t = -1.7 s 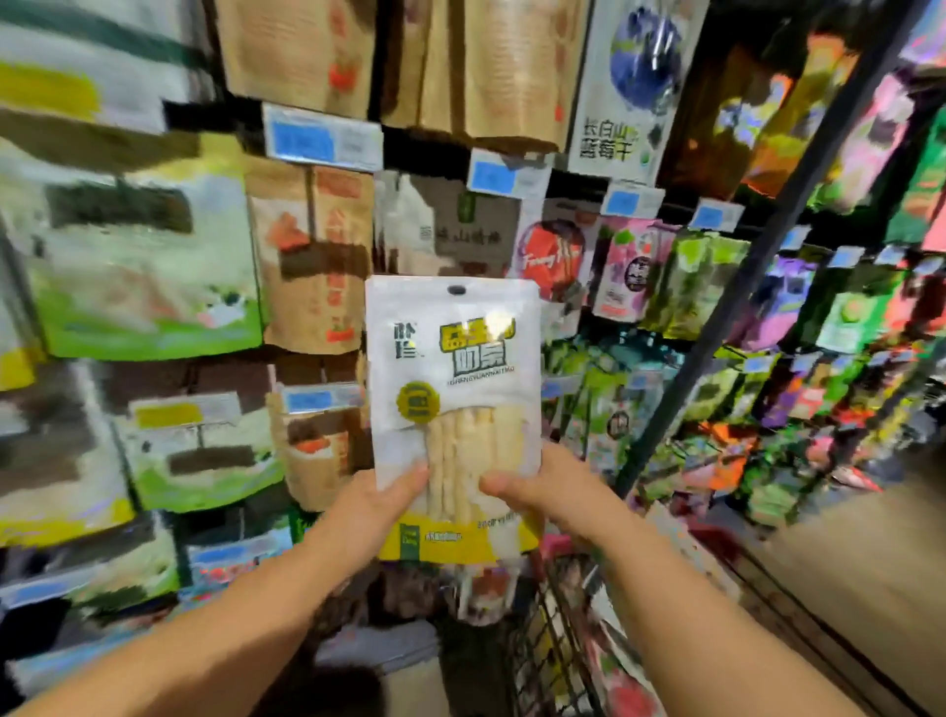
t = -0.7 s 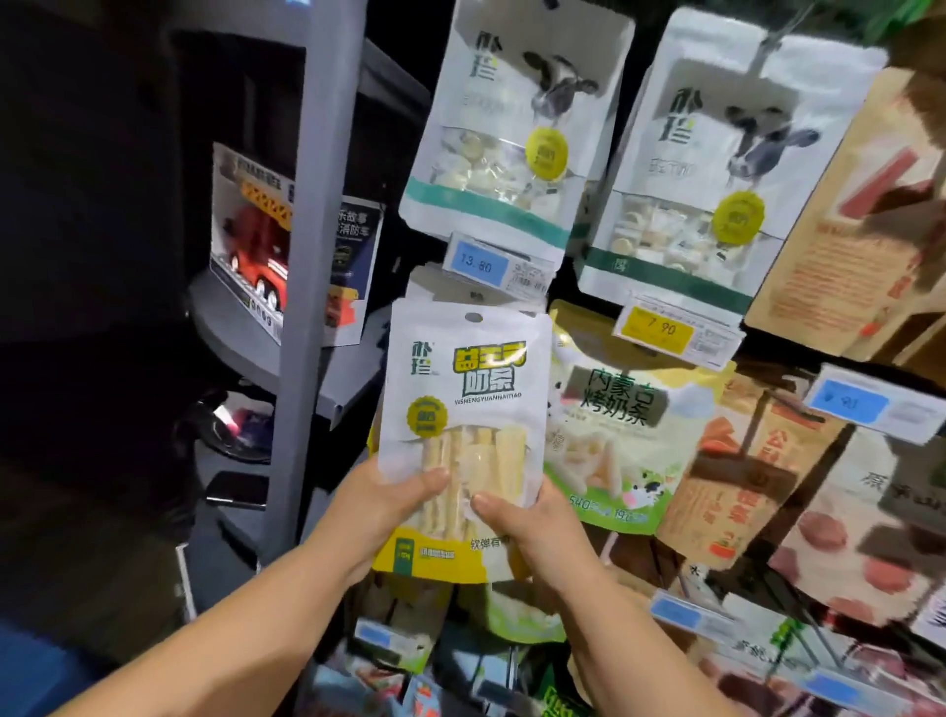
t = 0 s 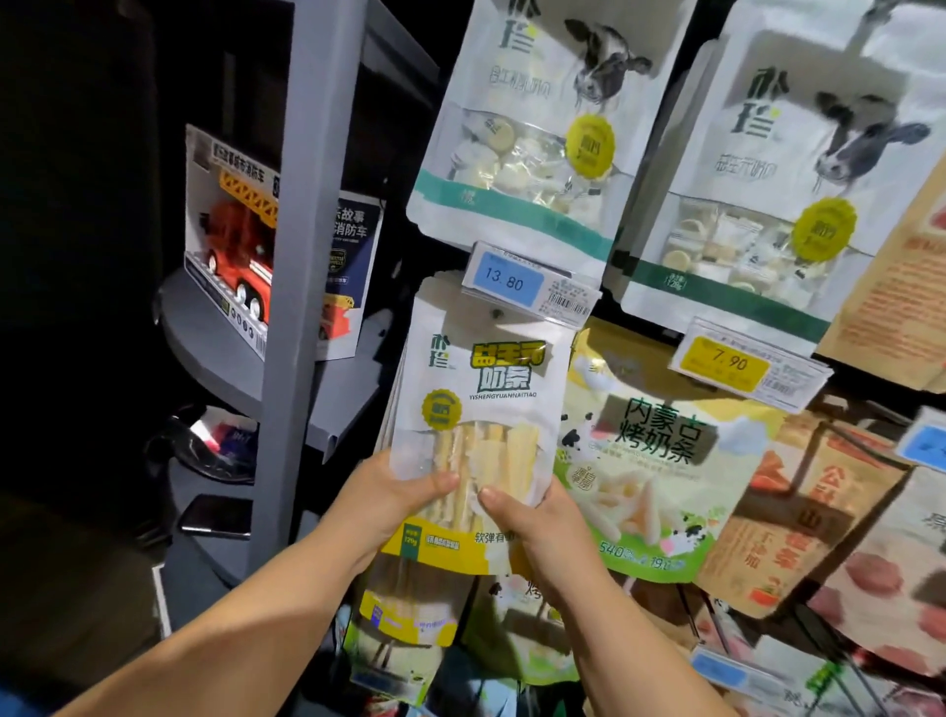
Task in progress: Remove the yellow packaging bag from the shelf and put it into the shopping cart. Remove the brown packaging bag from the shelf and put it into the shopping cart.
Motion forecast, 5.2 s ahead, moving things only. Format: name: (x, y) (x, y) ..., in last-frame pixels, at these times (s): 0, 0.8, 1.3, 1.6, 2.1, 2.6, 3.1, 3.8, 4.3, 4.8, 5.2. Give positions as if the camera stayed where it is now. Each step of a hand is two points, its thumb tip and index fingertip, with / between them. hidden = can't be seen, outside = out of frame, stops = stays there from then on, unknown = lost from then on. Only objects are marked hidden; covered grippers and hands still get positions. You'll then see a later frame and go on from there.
left hand: (468, 482)/(454, 456) (570, 533)/(547, 511) outside outside unknown
right hand: (477, 495)/(487, 468) (588, 547)/(598, 564) outside unknown

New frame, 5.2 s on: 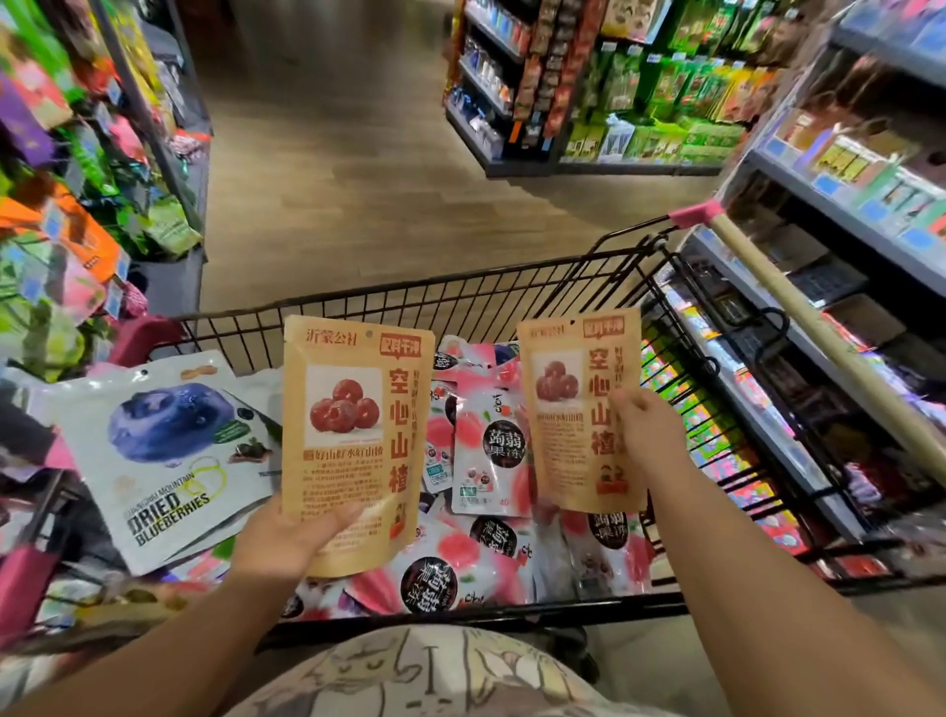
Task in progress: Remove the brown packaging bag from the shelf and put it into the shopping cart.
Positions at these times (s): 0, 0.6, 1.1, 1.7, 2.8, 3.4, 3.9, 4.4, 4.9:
brown hawthorn pouch: (355, 444) outside outside hidden hidden hidden hidden hidden hidden
brown hawthorn pouch: (582, 411) (122, 302) outside hidden hidden hidden hidden hidden hidden
left hand: (364, 503)/(352, 483) (18, 417)/(6, 398) outside unknown
right hand: (620, 389)/(609, 400) (260, 271)/(252, 289) outside unknown

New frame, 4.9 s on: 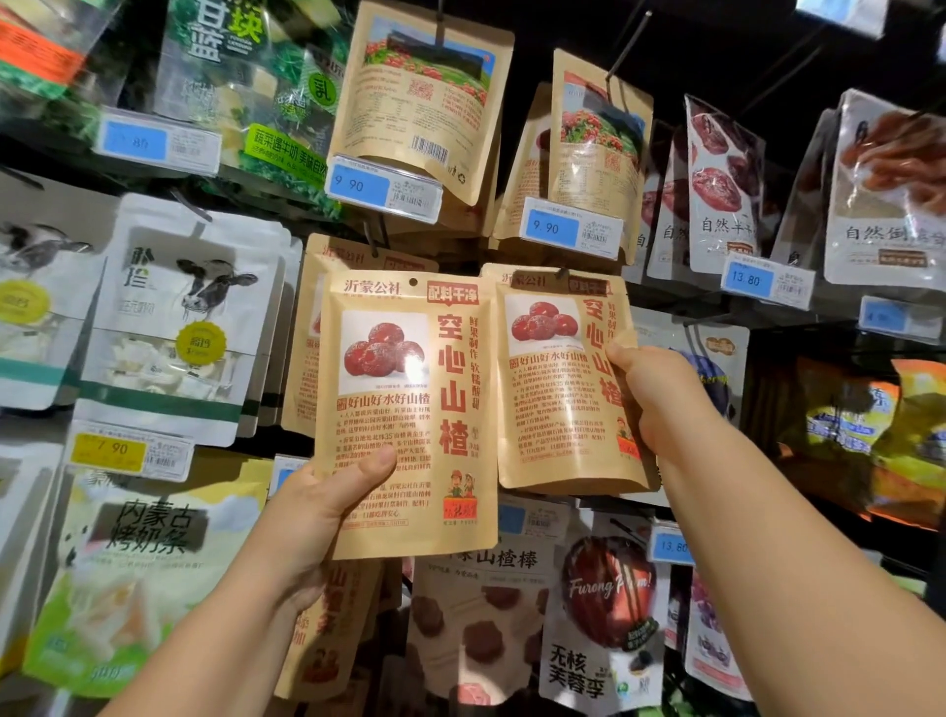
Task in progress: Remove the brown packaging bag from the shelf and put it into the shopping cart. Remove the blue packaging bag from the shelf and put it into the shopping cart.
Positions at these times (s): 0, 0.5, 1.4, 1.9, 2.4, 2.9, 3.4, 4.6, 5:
brown hawthorn pouch: (408, 412) (471, 400) (552, 378) (553, 379) (536, 375) (523, 373) (532, 369) stops
left hand: (409, 478)/(410, 444) (457, 443)/(468, 433) (550, 404)/(544, 404) (557, 392)/(545, 396) (542, 378)/(497, 374) (511, 379)/(472, 374) (557, 426)/(559, 394) outside outside
right hand: (607, 343)/(598, 354) (597, 353)/(627, 352) (587, 357)/(616, 316) (590, 353)/(615, 316) (544, 382)/(589, 332) (527, 377)/(558, 355) (614, 423)/(634, 400) unknown

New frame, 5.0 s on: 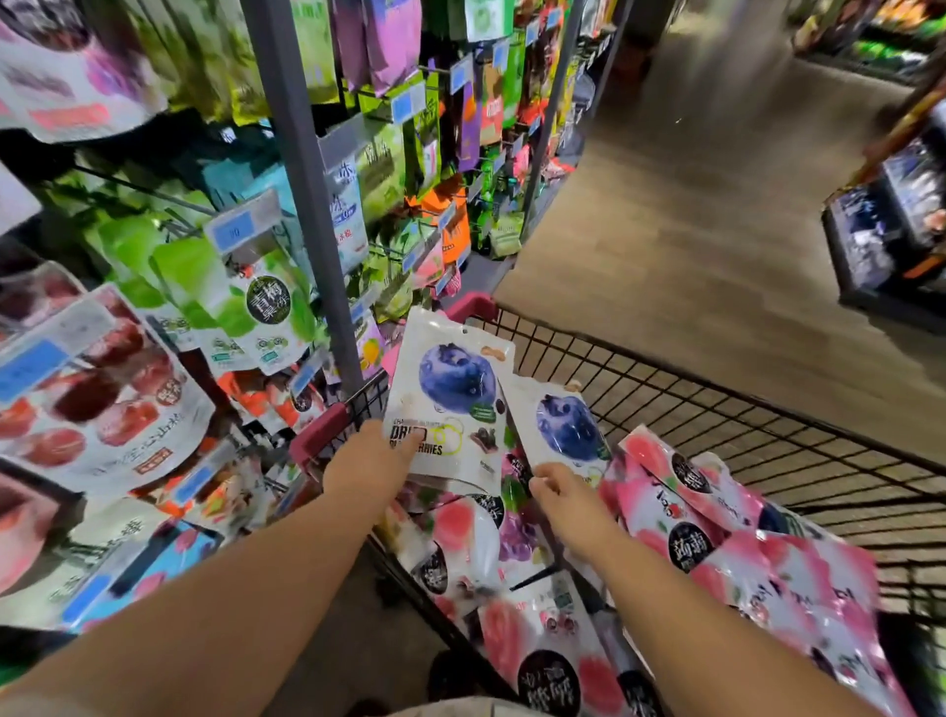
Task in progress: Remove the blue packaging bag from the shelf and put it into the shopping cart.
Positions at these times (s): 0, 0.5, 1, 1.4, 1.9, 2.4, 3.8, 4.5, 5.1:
dried blueberries bag: (449, 402) (466, 405) (429, 363) (439, 356) (451, 341) (431, 320) hidden hidden hidden
dried blueberries bag: (562, 432) (562, 432) (559, 430) (562, 427) (556, 418) (569, 348) outside outside outside
left hand: (420, 430)/(385, 440) (458, 437)/(442, 440) (414, 410)/(415, 412) (423, 401)/(408, 426) (432, 387)/(414, 410) (420, 367)/(418, 363) outside unknown
right hand: (531, 478)/(531, 471) (539, 469)/(540, 460) (560, 431)/(560, 422) (560, 407)/(587, 394) (546, 388)/(583, 391) (570, 345)/(590, 324) outside outside unknown

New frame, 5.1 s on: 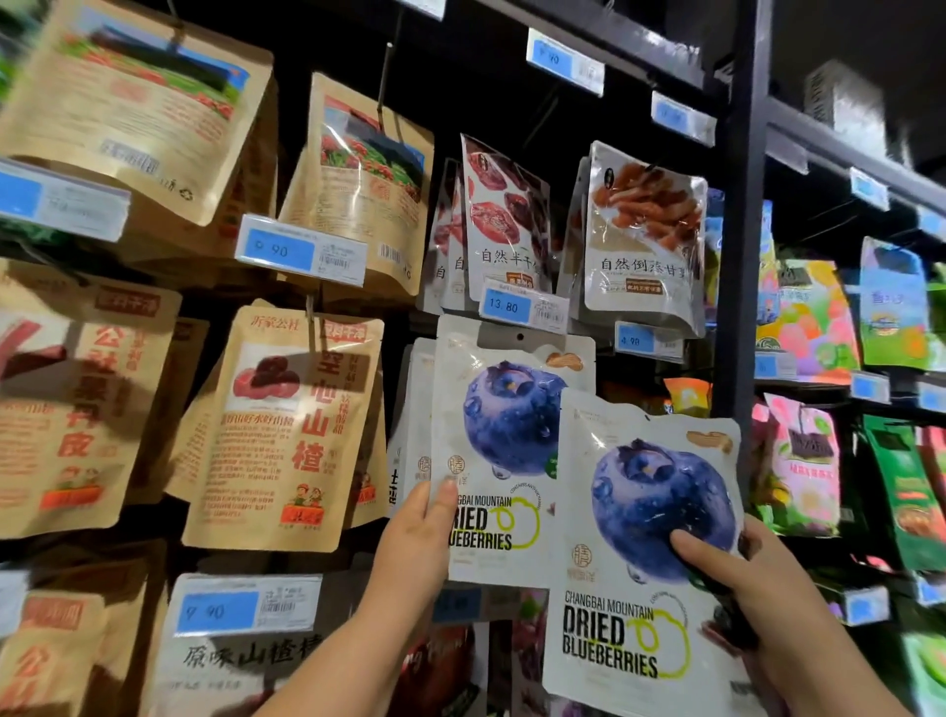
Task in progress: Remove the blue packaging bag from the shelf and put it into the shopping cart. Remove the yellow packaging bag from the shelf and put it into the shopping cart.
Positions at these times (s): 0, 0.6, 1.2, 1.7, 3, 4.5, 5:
dried blueberries bag: (506, 448) (489, 448) (436, 406) (436, 406) hidden hidden hidden
dried blueberries bag: (650, 554) (627, 540) (555, 494) (525, 461) (481, 448) hidden hidden
left hand: (448, 477)/(469, 488) (436, 467)/(455, 485) (482, 459)/(453, 426) (512, 472)/(448, 404) (466, 458)/(418, 415) outside outside
right hand: (665, 542)/(675, 513) (644, 523)/(658, 492) (570, 478)/(587, 455) (537, 449)/(560, 425) (488, 439)/(512, 432) outside unknown

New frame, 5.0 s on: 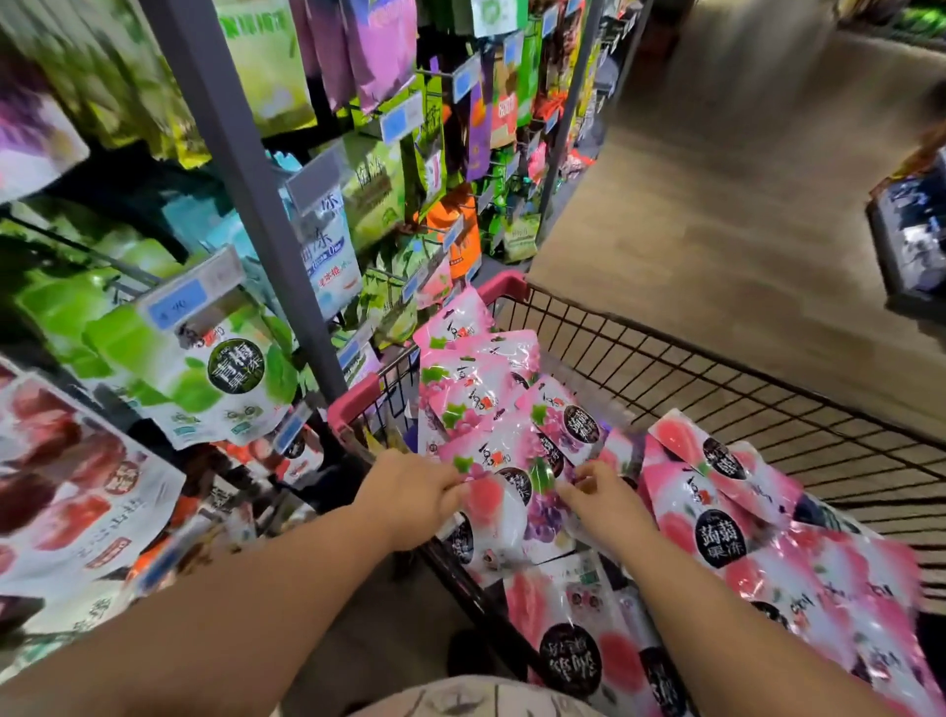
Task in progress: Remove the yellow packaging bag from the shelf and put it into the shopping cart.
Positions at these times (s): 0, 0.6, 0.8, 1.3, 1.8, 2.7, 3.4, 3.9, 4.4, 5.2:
pink peach jelly pouch: (485, 525) (485, 525) (485, 525) (462, 461) (478, 383) (529, 402) (529, 402) (529, 402) (529, 402) hidden
white and yellow milk stick bag: hidden (431, 386) (431, 386) (431, 386) (431, 386) (422, 442) (454, 402) (502, 375) (480, 294) hidden
left hand: (478, 483)/(449, 492) (436, 428)/(423, 450) (398, 409)/(389, 423) (398, 404)/(400, 405) (403, 414)/(401, 415) (401, 438)/(396, 418) (412, 441)/(402, 446) (417, 440)/(404, 445) (415, 315)/(458, 347) outside
right hand: (555, 478)/(569, 476) (525, 440)/(537, 437) (489, 425)/(495, 433) (443, 431)/(455, 441) (517, 389)/(515, 410) (409, 458)/(418, 471) (465, 408)/(471, 431) (532, 371)/(529, 390) (527, 301)/(511, 293) (178, 317)/(175, 318)

